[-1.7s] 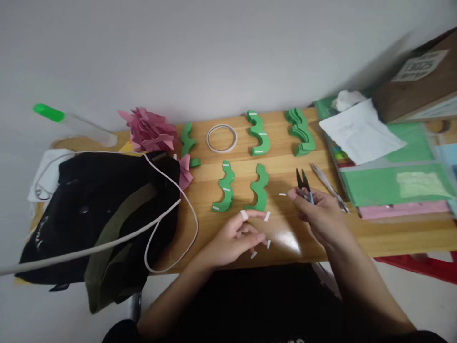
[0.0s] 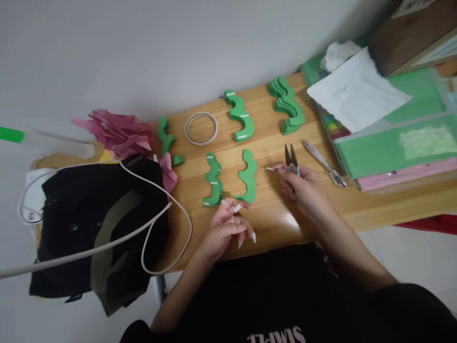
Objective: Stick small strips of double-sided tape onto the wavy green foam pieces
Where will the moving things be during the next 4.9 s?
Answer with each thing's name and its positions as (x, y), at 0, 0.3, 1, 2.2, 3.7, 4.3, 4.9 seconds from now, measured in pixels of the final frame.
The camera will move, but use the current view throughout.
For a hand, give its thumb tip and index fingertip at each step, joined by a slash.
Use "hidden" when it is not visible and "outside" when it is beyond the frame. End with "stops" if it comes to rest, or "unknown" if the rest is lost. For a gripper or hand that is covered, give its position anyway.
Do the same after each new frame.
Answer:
black thread snips with blue handle: (293, 165) (292, 163) (267, 149) (264, 147) (260, 153) (260, 147) (271, 143)
thin white tape strip: (270, 169) (270, 168) (245, 155) (245, 155) hidden hidden (246, 155)
left hand: (246, 227)/(238, 208) (247, 226)/(241, 208) (246, 234)/(242, 210) (242, 233)/(239, 208) (241, 234)/(239, 207) (241, 233)/(237, 206) (234, 232)/(236, 205)
right hand: (276, 169)/(276, 170) (276, 169)/(276, 169) (245, 154)/(254, 159) (243, 153)/(252, 158) (251, 155)/(257, 160) (245, 153)/(259, 159) (254, 154)/(267, 158)

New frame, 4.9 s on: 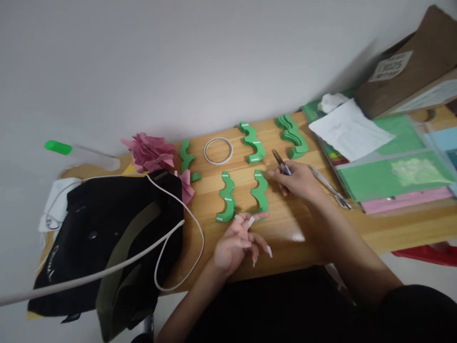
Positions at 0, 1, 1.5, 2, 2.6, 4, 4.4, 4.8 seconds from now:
black thread snips with blue handle: (282, 165) (299, 213) (290, 211) (293, 199) (277, 192) (271, 196) (273, 192) (276, 192)
thin white tape strip: (270, 252) (277, 221) (273, 226) (273, 206) (262, 200) hidden hidden hidden
thin white tape strip: (254, 264) (270, 247) (266, 247) (268, 246) (267, 264) stops
small white tape piece: (251, 221) (247, 207) (247, 217) (254, 220) (251, 220) stops
small white tape piece: (239, 217) (228, 221) (228, 233) (233, 224) (234, 226) stops
left hand: (252, 245)/(251, 220) (261, 251)/(247, 210) (264, 262)/(248, 220) (259, 251)/(254, 224) (255, 255)/(251, 221) stops
right hand: (267, 174)/(278, 178) (279, 219)/(282, 228) (272, 218)/(275, 227) (276, 203)/(282, 213) (265, 198)/(272, 209) (263, 198)/(270, 205) (263, 198)/(272, 201) (265, 197)/(273, 199)

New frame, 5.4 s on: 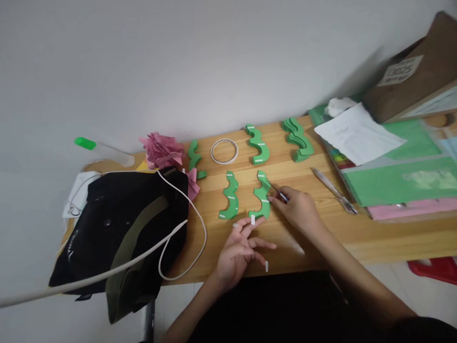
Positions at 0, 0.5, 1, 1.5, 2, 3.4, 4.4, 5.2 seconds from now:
black thread snips with blue handle: (279, 193) (287, 221) (287, 238) (286, 233) (259, 215) (258, 211) (299, 200) (284, 192)
thin white tape strip: (266, 267) (270, 274) (268, 245) (271, 243) (252, 215) hidden hidden hidden
small white tape piece: (253, 220) (256, 220) (240, 215) (252, 236) hidden hidden (262, 220) hidden
small white tape piece: (237, 226) (239, 229) (224, 232) (232, 254) (242, 260) hidden (238, 222) (245, 233)
left hand: (253, 254)/(254, 222) (252, 260)/(257, 221) (245, 257)/(243, 216) (256, 269)/(253, 237) (249, 260)/(260, 246) (261, 247)/(260, 235) (258, 233)/(260, 221) (252, 228)/(256, 209)
right hand: (270, 197)/(276, 201) (272, 224)/(278, 234) (272, 247)/(277, 257) (270, 243)/(277, 249) (254, 217)/(259, 225) (255, 215)/(262, 222) (287, 204)/(284, 205) (273, 195)/(283, 203)

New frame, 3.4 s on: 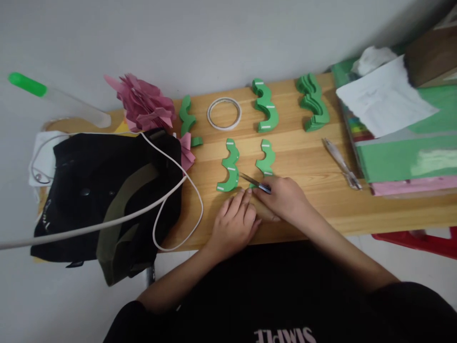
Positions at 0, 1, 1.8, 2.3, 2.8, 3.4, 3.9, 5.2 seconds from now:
black thread snips with blue handle: (258, 185) (308, 174) (293, 164) (281, 89) (289, 74) (279, 90) (287, 86) (199, 111)
wavy green foam piece: (265, 164) (265, 164) (275, 162) (269, 103) (271, 93) (268, 102) (266, 97) (266, 97)
small white tape piece: hidden (267, 194) hidden hidden hidden hidden (209, 138) (194, 172)
small white tape piece: hidden (240, 195) (247, 206) (237, 204) (237, 143) (209, 161) (198, 158) (179, 191)
left hand: (260, 220)/(259, 208) (263, 207)/(264, 194) (253, 202)/(261, 182) (246, 197)/(252, 179) (258, 149)/(248, 118) (231, 160)/(220, 138) (218, 160)/(211, 142) (196, 184)/(195, 174)
right hand: (255, 189)/(262, 196) (294, 177)/(290, 179) (280, 167)/(291, 176) (267, 108)/(285, 102) (276, 97)/(296, 93) (267, 108)/(289, 102) (273, 103)/(297, 101) (198, 119)/(196, 115)

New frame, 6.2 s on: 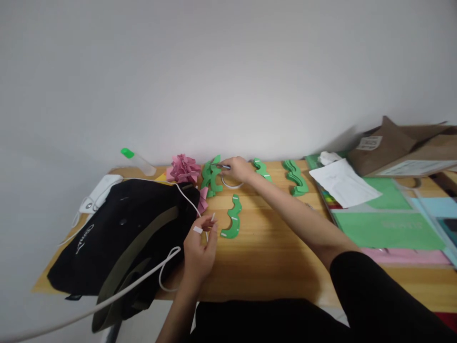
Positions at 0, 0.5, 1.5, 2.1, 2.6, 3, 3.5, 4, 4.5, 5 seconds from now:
black thread snips with blue handle: (224, 167) (271, 185) (295, 203) (273, 213) (280, 211) (279, 220) (300, 221) (300, 214) (303, 218) (300, 225)
wavy green foam piece: (212, 173) (242, 196) (259, 212) (257, 205) (267, 201) (268, 213) (267, 227) stops
wavy green foam piece: hidden hidden hidden hidden (246, 191) (221, 177) (221, 184) stops
small white tape piece: (213, 217) (223, 212) (246, 201) hidden hidden hidden (260, 203) (277, 222) stops
small white tape piece: (198, 230) (212, 204) (228, 213) (242, 217) (222, 194) (227, 199) (236, 208) (252, 222) (253, 211) (248, 203)
left hand: (214, 226)/(213, 218) (225, 200)/(227, 197) (257, 220)/(245, 201) (251, 214)/(245, 198) (234, 198)/(225, 179) (218, 183)/(208, 168) (247, 221)/(257, 204) (269, 233)/(279, 225) (275, 224)/(275, 207) (279, 222)/(270, 201)
right hand: (221, 172)/(217, 168) (250, 194)/(248, 188) (274, 209)/(273, 201) (258, 216)/(262, 218) (263, 210)/(274, 224) (265, 223)/(276, 237) (286, 223)/(283, 234) (279, 220)/(280, 225) (287, 220)/(286, 231) (288, 224)/(277, 219)

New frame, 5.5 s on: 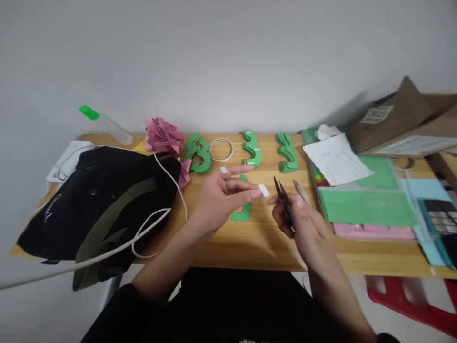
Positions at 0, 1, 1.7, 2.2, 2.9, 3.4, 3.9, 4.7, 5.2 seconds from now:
black thread snips with blue handle: (285, 203) (270, 194) (270, 195) (270, 196) (262, 217) (280, 205) (275, 200) (262, 176) (260, 174)
small white tape piece: (264, 190) (264, 185) (264, 188) (265, 189) (253, 209) (248, 207) (255, 205) (245, 178) (243, 176)
small white tape piece: (224, 171) (223, 170) (225, 172) (226, 173) (218, 174) (210, 181) (214, 204) (242, 221) (244, 215)
left hand: (262, 191)/(253, 170) (267, 189)/(252, 170) (266, 192)/(253, 171) (267, 191)/(254, 169) (253, 204)/(246, 166) (247, 205)/(234, 170) (237, 213)/(233, 188) (249, 225)/(252, 207) (239, 210)/(249, 196)
right hand: (293, 197)/(268, 202) (274, 197)/(263, 210) (273, 196)/(266, 213) (274, 195)/(266, 214) (265, 214)/(270, 231) (261, 212)/(261, 211) (258, 201)/(261, 207) (249, 176)/(249, 179) (246, 175)/(247, 179)

